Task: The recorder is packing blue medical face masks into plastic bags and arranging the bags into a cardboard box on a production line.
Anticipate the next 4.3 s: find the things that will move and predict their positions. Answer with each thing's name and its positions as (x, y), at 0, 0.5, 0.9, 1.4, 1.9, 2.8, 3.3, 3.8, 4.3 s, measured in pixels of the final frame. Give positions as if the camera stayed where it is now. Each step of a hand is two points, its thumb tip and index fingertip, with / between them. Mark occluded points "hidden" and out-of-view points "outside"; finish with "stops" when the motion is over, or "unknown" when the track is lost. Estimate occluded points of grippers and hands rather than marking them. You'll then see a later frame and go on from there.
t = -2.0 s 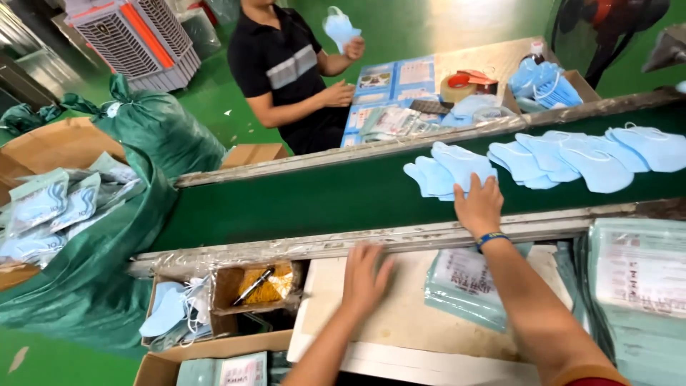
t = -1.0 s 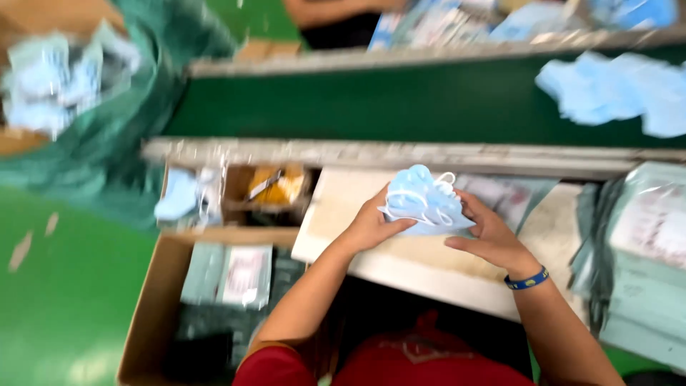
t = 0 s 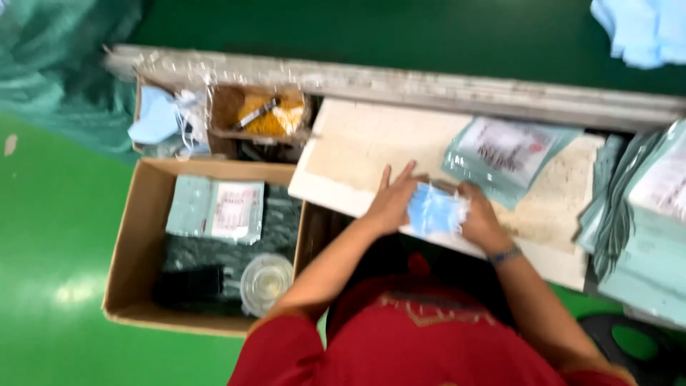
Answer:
stack of blue face masks: (436, 209) (445, 217) (409, 203) (468, 248) (445, 203) (472, 261) (477, 264) (483, 266) (487, 261)
printed plastic mask bag: (506, 153) (506, 153) (506, 153) (516, 159) (515, 196) (473, 250) (480, 254) (485, 259) (493, 254)
left hand: (421, 220)/(427, 188) (424, 248)/(419, 184) (398, 215)/(410, 187) (467, 245)/(477, 223) (438, 201)/(441, 184) (448, 239)/(446, 216) (462, 239)/(457, 223) (474, 246)/(470, 235) (466, 239)/(455, 234)
right hand: (445, 212)/(454, 197) (438, 231)/(436, 206) (488, 195)/(491, 188) (496, 177)/(489, 166) (479, 183)/(474, 176) (469, 242)/(470, 236) (487, 236)/(487, 232) (495, 245)/(492, 238) (516, 238)/(513, 232)

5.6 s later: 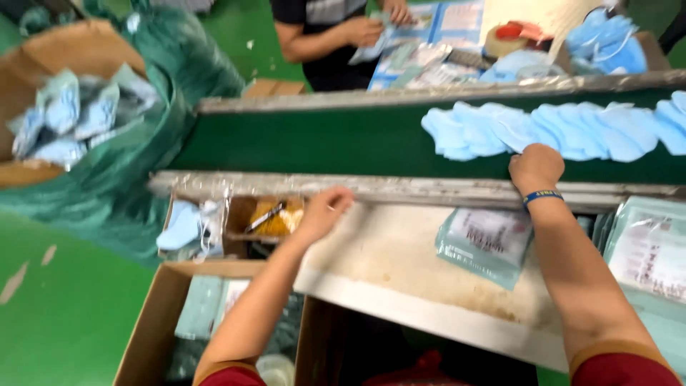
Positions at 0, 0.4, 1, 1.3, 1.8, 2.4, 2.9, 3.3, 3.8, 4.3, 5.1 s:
stack of blue face masks: (482, 131) (484, 128) (455, 207) (402, 266) (396, 264) (419, 284) (413, 278) (415, 284) (425, 262) (409, 318) (439, 327)
left hand: (348, 197)/(350, 194) (457, 134)/(427, 133) (436, 219)/(433, 185) (405, 289)/(400, 239) (403, 287)/(399, 259) (425, 300)/(417, 258) (417, 289)/(412, 256) (420, 285)/(418, 257) (432, 281)/(421, 245) (401, 322)/(414, 298) (445, 333)/(453, 315)
right hand: (515, 157)/(526, 160) (478, 160)/(485, 146) (483, 227)/(471, 195) (423, 300)/(422, 256) (423, 301)/(425, 253) (433, 299)/(434, 267) (434, 297)/(429, 273) (430, 282)/(429, 260) (427, 292)/(434, 256) (470, 273)/(466, 260) (466, 265)/(454, 258)

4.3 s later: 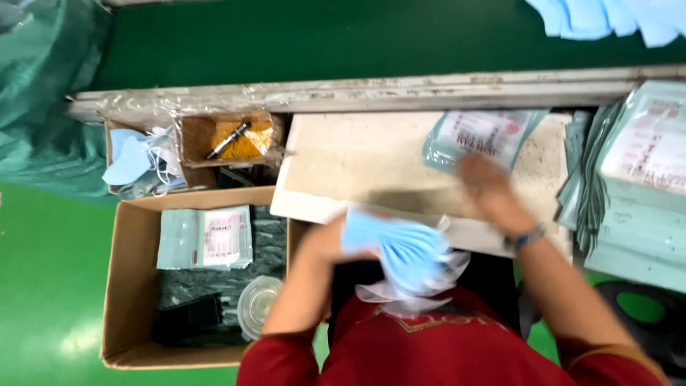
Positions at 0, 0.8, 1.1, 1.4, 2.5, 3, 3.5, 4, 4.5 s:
stack of blue face masks: (405, 253) (440, 248) (415, 215) (418, 185) (443, 234) (446, 255) (449, 250) (447, 236) (457, 239)
printed plastic mask bag: (480, 137) (470, 159) (456, 208) (455, 174) (442, 224) (441, 248) (444, 244) (444, 230) (459, 232)
left hand: (391, 247)/(402, 221) (434, 249)/(442, 231) (403, 218)/(407, 201) (412, 194)/(410, 188) (426, 235)/(434, 221) (431, 235)/(425, 228) (429, 236)/(423, 228) (425, 231)/(418, 225) (428, 235)/(413, 234)
right hand: (458, 187)/(454, 174) (454, 179)/(441, 174) (448, 194)/(440, 188) (412, 210)/(413, 178) (448, 222)/(443, 210) (447, 230)/(447, 225) (458, 227)/(456, 221) (463, 223)/(463, 214) (476, 219)/(474, 215)

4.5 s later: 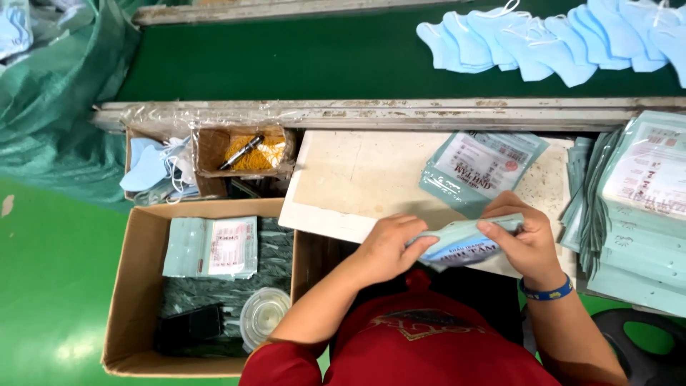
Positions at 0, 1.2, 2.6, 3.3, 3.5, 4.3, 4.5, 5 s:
stack of blue face masks: (463, 249) (474, 270) hidden hidden hidden hidden hidden hidden
printed plastic mask bag: (467, 241) (475, 264) hidden hidden hidden hidden hidden hidden
stack of blue face masks: (502, 44) (502, 44) (539, 31) (403, 208) (407, 209) (417, 231) (401, 239) (452, 244)
left hand: (434, 243)/(420, 241) (452, 243)/(445, 237) (489, 78)/(468, 37) (404, 233)/(395, 185) (403, 227)/(401, 191) (407, 257)/(405, 214) (398, 237)/(399, 217) (450, 243)/(458, 214)
right hand: (482, 230)/(481, 226) (510, 224)/(501, 220) (531, 65)/(544, 53) (413, 215)/(412, 190) (416, 233)/(412, 192) (422, 238)/(418, 218) (464, 202)/(466, 194) (463, 176)/(456, 167)

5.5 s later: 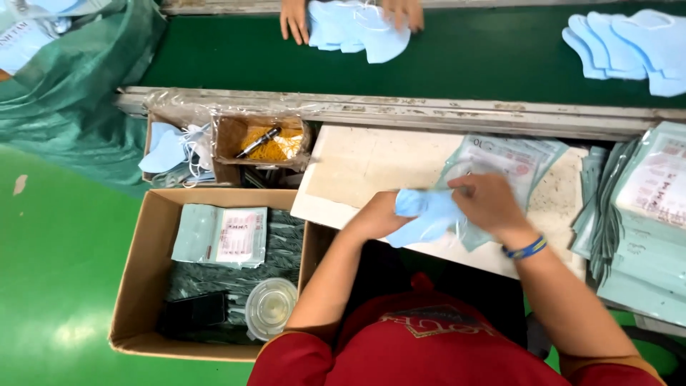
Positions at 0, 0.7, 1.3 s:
stack of blue face masks: (427, 214) (450, 213) (453, 271)
printed plastic mask bag: (488, 191) (443, 227) (440, 271)
left hand: (420, 218)/(421, 205) (434, 220)/(443, 216) (447, 256)/(443, 226)
right hand: (454, 197)/(448, 187) (429, 252)/(427, 234) (468, 234)/(467, 229)

